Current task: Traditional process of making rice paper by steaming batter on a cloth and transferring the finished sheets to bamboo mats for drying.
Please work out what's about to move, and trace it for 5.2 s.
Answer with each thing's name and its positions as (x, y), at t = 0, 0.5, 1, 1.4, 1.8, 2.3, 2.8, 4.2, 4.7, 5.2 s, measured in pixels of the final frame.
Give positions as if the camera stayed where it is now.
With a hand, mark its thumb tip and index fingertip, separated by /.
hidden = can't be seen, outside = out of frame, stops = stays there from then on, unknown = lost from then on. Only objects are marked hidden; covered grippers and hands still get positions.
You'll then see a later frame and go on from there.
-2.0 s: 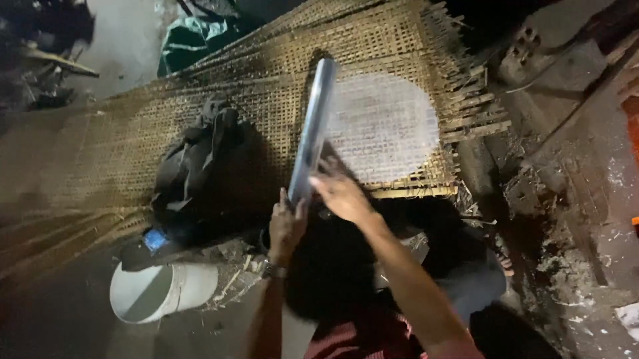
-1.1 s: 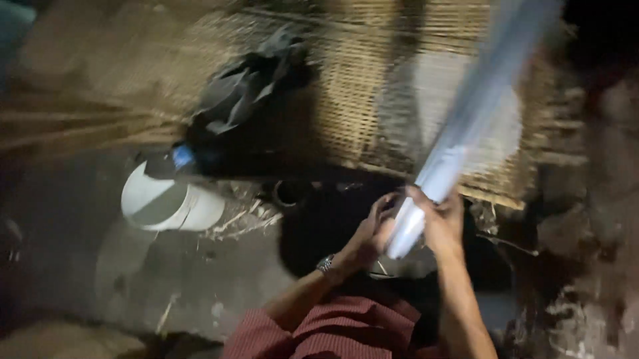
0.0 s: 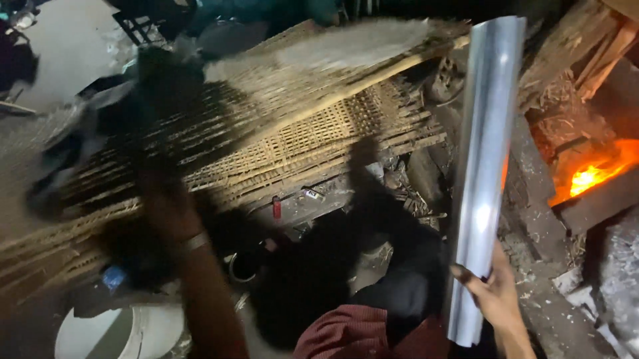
shiny grey roller tube: (482, 179) (400, 196) (394, 189) (386, 162) (374, 99) (369, 100) (376, 106) (369, 102) stops
woven bamboo drying mat: (170, 115) (204, 207) (232, 188) stops
dark grey cloth: (125, 125) (125, 125) (125, 125) (281, 121) (283, 116) (295, 109) (148, 213) (171, 177) stops
left hand: (172, 167)/(150, 150) (318, 172)/(321, 168) (323, 181)/(322, 184) (305, 124)/(268, 116) (322, 114)/(305, 110) (327, 114)/(327, 99) (162, 193)/(153, 192) (251, 122)/(249, 114) (254, 121)/(251, 123) (251, 125)/(250, 127)
right hand: (454, 268)/(475, 228) (396, 236)/(424, 205) (386, 222)/(414, 192) (380, 197)/(404, 172) (364, 126)/(395, 118) (358, 125)/(384, 114) (363, 133)/(389, 120) (359, 128)/(383, 118) (354, 125)/(380, 118) (358, 130)/(381, 117)

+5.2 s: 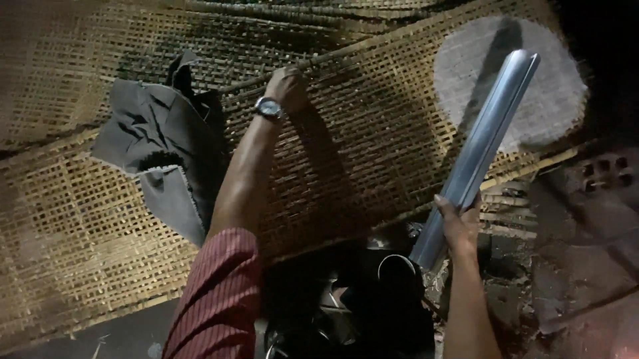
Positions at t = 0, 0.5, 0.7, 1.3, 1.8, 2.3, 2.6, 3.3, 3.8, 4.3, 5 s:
shiny grey roller tube: (474, 160) (482, 159) (491, 162) (375, 231) (221, 124) (219, 145) hidden hidden hidden hidden hidden
left hand: (304, 88)/(301, 89) (320, 130)/(330, 130) (363, 300)/(380, 270) outside/(366, 298) (268, 192)/(232, 166) (279, 191)/(248, 176) (373, 234)/(359, 212) outside outside outside outside
right hand: (438, 197)/(476, 187) (444, 195)/(481, 186) (445, 196)/(491, 190) (386, 287)/(385, 267) outside outside outside outside outside outside outside

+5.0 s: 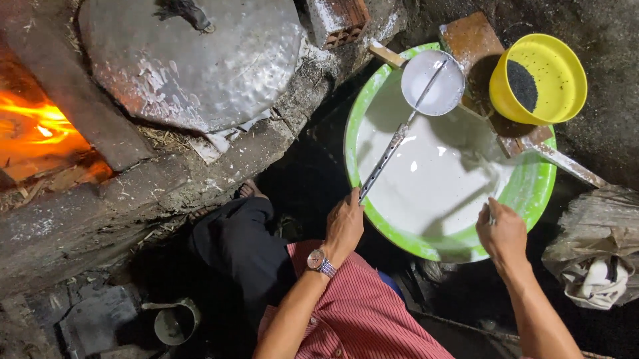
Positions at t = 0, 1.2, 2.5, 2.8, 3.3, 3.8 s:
small metal ladle: (491, 194) (454, 164) (528, 138) (510, 105) (532, 134) (453, 235)
right hand: (482, 209)/(483, 203) (462, 190)/(463, 180) (601, 122)/(579, 116) (554, 97)/(545, 91) (563, 171)/(557, 159) (448, 264)/(451, 252)

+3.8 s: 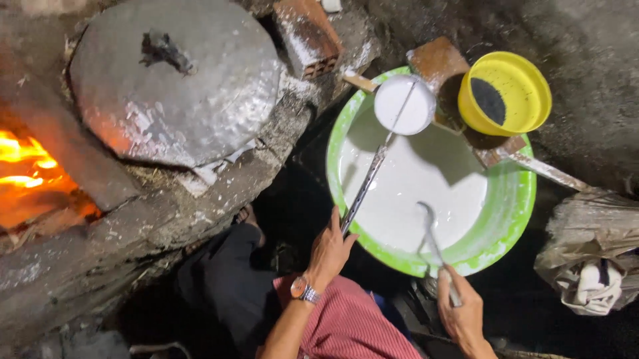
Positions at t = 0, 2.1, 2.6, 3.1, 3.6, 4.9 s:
round metal steamer lid: (175, 78) (175, 78) (175, 78) (175, 78) (175, 78) (205, 66)
left hand: (357, 236)/(335, 206) (303, 203)/(294, 182) (51, 283)/(18, 293) (53, 188)/(43, 182) (12, 287)/outside (131, 244)/(92, 233)
right hand: (438, 279)/(441, 266) (336, 97)/(332, 91) (240, 183)/(231, 175) (270, 169)/(248, 155) (267, 159)/(264, 155) (207, 46)/(221, 39)

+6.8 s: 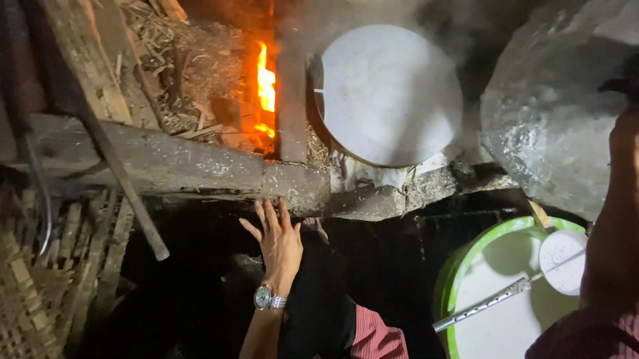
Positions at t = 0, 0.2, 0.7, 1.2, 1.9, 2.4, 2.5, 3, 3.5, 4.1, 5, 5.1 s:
round metal steamer lid: (589, 115) (610, 101) (450, 91) (404, 100) (397, 101) stops
long dark fire poker stick: (95, 135) (95, 135) (95, 135) (95, 135) (95, 135) (95, 135) (98, 124) (317, 118) (318, 49) (318, 63) (326, 55) (320, 57)
left hand: (299, 225)/(281, 199) (304, 224)/(287, 198) (304, 231)/(295, 203) (290, 217)/(274, 197) (285, 224)/(266, 204) (203, 306)/(199, 290) (205, 301)/(201, 285) (253, 223)/(228, 205) (234, 183)/(187, 161) (230, 191)/(195, 164) (217, 198)/(195, 164) (213, 199)/(193, 164)
right hand: outside/(634, 62) outside (455, 81)/(471, 86) (412, 88)/(426, 96) (302, 139)/(303, 135) (170, 206)/(123, 200) (198, 199)/(136, 197) (341, 124)/(336, 117) (331, 32)/(331, 29) (340, 50)/(337, 49) (359, 55)/(355, 60) (332, 60)/(329, 60)

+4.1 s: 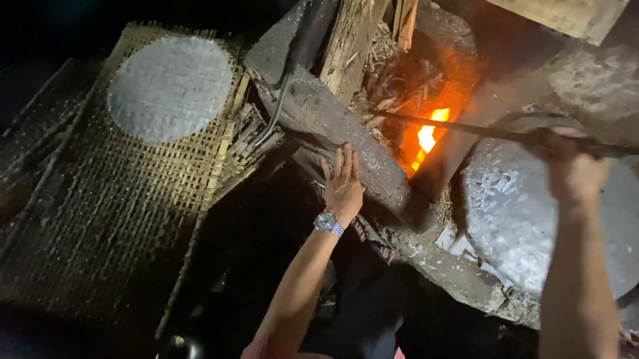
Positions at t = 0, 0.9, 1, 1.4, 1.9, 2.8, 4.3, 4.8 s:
long dark fire poker stick: (504, 135) (522, 132) (516, 131) (516, 143) (513, 189) (505, 131) (497, 197) (367, 111)
left hand: (362, 187)/(354, 152) (351, 185)/(355, 152) (348, 184)/(355, 151) (344, 185)/(354, 151) (337, 186)/(354, 151) (340, 188)/(354, 150) (349, 183)/(354, 151) (329, 176)/(324, 152)
right hand: (543, 135)/(541, 133) (564, 148)/(558, 150) (534, 139)/(534, 138) (551, 154)/(548, 153) (595, 216)/(585, 214) (553, 158)/(549, 153) (513, 208)/(511, 203) (358, 155)/(354, 132)

